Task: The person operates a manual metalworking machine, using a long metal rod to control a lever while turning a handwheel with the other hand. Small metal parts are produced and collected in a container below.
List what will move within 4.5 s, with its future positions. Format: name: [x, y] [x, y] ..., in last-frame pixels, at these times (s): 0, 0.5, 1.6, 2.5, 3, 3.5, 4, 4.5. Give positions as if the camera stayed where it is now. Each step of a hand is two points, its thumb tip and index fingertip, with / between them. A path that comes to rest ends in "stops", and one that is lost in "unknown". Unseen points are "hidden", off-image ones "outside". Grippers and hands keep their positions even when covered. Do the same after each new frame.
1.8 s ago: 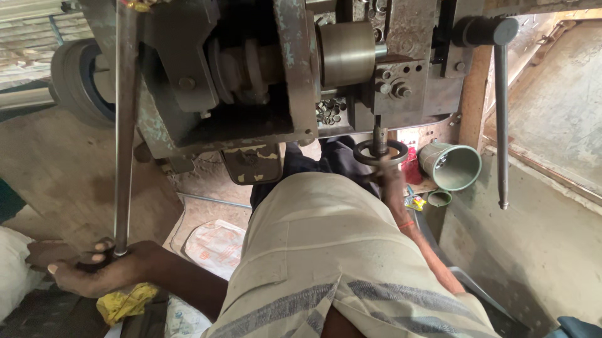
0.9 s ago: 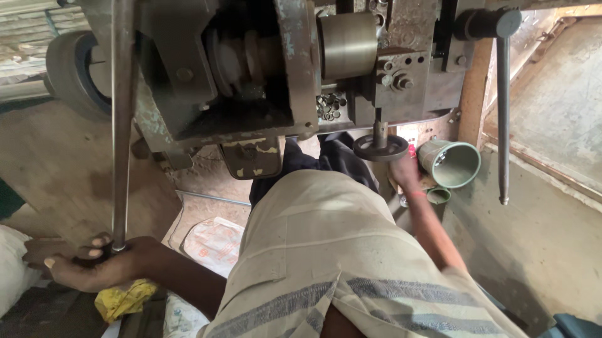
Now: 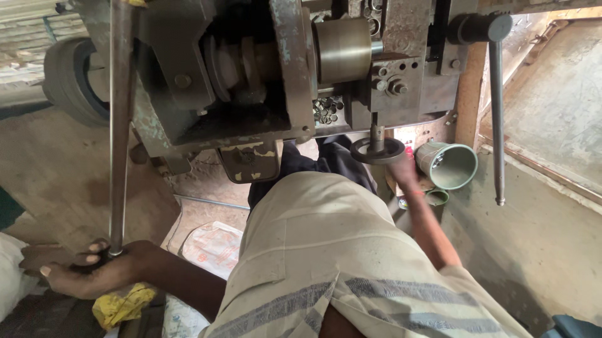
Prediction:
left hand: [84, 250]/[49, 269] [76, 253]/[45, 270] [94, 246]/[64, 266] [85, 254]/[55, 271] [94, 252]/[63, 267] [83, 248]/[53, 258] [82, 257]/[52, 262] [91, 248]/[57, 272]
right hand: [379, 152]/[378, 145] [418, 142]/[390, 141] [381, 155]/[372, 148] [417, 145]/[390, 146] [370, 156]/[373, 150] [361, 168]/[356, 162] [373, 164]/[364, 158] [408, 148]/[384, 152]

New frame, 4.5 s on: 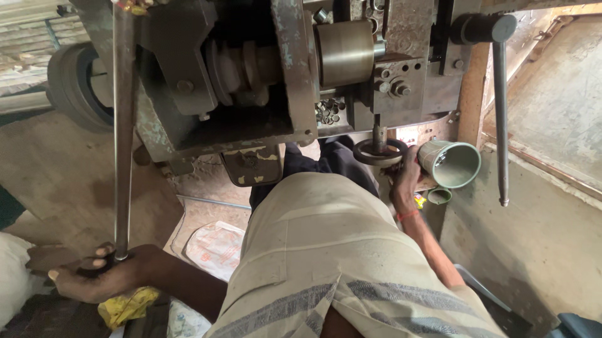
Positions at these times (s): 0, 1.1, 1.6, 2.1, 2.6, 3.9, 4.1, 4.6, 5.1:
left hand: [93, 251]/[59, 275] [103, 249]/[70, 268] [81, 255]/[48, 269] [81, 259]/[52, 272] [87, 253]/[58, 264] [92, 253]/[60, 271] [97, 252]/[67, 267] [93, 252]/[63, 274] [88, 252]/[57, 263]
right hand: [410, 149]/[385, 153] [363, 149]/[361, 144] [392, 159]/[389, 152] [417, 144]/[391, 144] [375, 157]/[372, 162] [358, 164]/[357, 159] [413, 150]/[390, 151] [413, 148]/[390, 150] [385, 173]/[375, 170]

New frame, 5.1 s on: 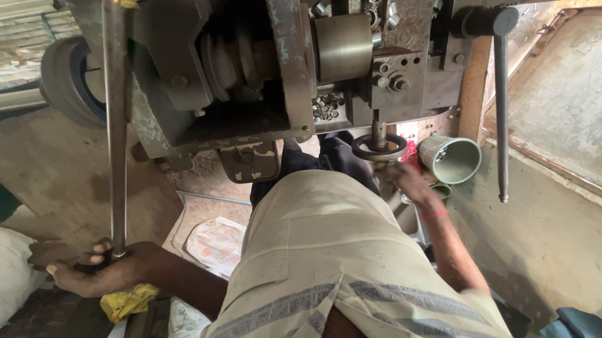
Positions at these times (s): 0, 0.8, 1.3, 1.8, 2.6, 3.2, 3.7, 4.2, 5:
left hand: [85, 253]/[54, 264] [84, 254]/[54, 271] [86, 250]/[55, 272] [90, 257]/[60, 274] [86, 250]/[56, 273] [89, 249]/[58, 272] [91, 253]/[63, 272] [91, 249]/[61, 271] [85, 248]/[51, 269]
right hand: [385, 171]/[375, 168] [369, 152]/[366, 148] [423, 138]/[396, 145] [351, 155]/[351, 150] [361, 159]/[361, 148] [408, 144]/[387, 152] [417, 138]/[392, 148] [395, 170]/[387, 167] [376, 148]/[371, 143]

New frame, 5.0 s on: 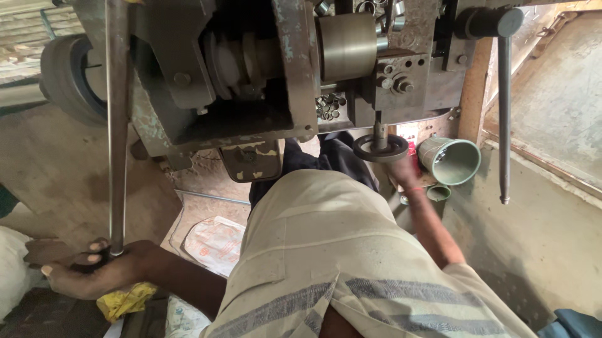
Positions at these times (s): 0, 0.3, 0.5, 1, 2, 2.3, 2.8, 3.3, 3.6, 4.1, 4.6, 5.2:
left hand: [84, 247]/[49, 268] [96, 248]/[61, 272] [86, 247]/[51, 270] [89, 247]/[58, 268] [83, 249]/[46, 272] [82, 250]/[51, 267] [89, 250]/[57, 273] [84, 251]/[49, 265] [102, 245]/[65, 264] [85, 250]/[49, 273] [84, 246]/[58, 259] [103, 245]/[72, 266]
right hand: [377, 150]/[372, 144] [408, 148]/[389, 155] [425, 141]/[398, 146] [363, 150]/[364, 149] [376, 154]/[375, 146] [406, 148]/[385, 152] [420, 144]/[394, 158] [392, 169]/[382, 165] [379, 153]/[373, 148] [379, 154]/[379, 146] [424, 142]/[396, 145] [368, 152]/[368, 151]

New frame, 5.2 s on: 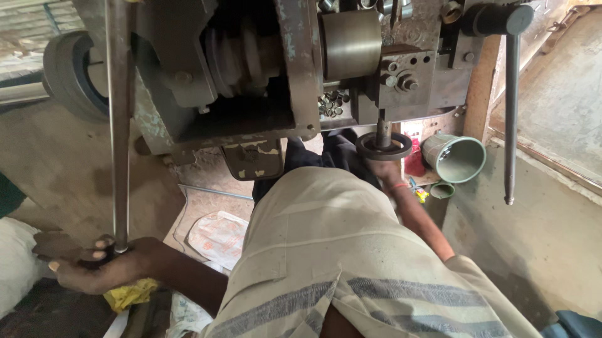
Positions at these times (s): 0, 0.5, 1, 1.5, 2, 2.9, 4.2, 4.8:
left hand: [100, 245]/[69, 267] [78, 273]/[78, 253] [87, 248]/[48, 273] [86, 249]/[52, 271] [87, 251]/[51, 269] [86, 247]/[50, 270] [90, 249]/[53, 272] [100, 247]/[83, 255]
right hand: [369, 147]/[368, 145] [384, 153]/[372, 147] [387, 149]/[386, 141] [423, 137]/[396, 142] [380, 151]/[375, 157] [362, 162]/[357, 151] [362, 153]/[363, 153] [377, 151]/[370, 143]

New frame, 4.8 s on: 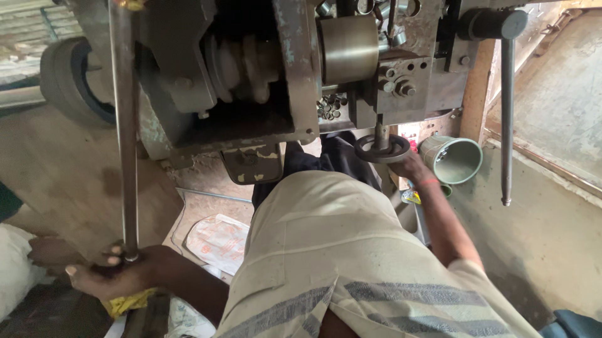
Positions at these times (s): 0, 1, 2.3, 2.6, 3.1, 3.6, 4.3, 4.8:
long steel lever rod: [127, 132] [117, 131] [110, 127] [108, 127] [110, 129] [109, 128] [118, 121] [112, 129]
left hand: [100, 248]/[83, 256] [80, 251]/[48, 271] [82, 249]/[48, 270] [88, 250]/[49, 269] [88, 248]/[51, 272] [86, 249]/[53, 273] [104, 243]/[64, 270] [79, 250]/[44, 275]
right hand: [377, 153]/[369, 144] [424, 137]/[396, 140] [359, 161]/[360, 155] [378, 149]/[376, 141] [425, 138]/[396, 138] [359, 156]/[360, 156] [383, 147]/[379, 143] [364, 149]/[362, 145]

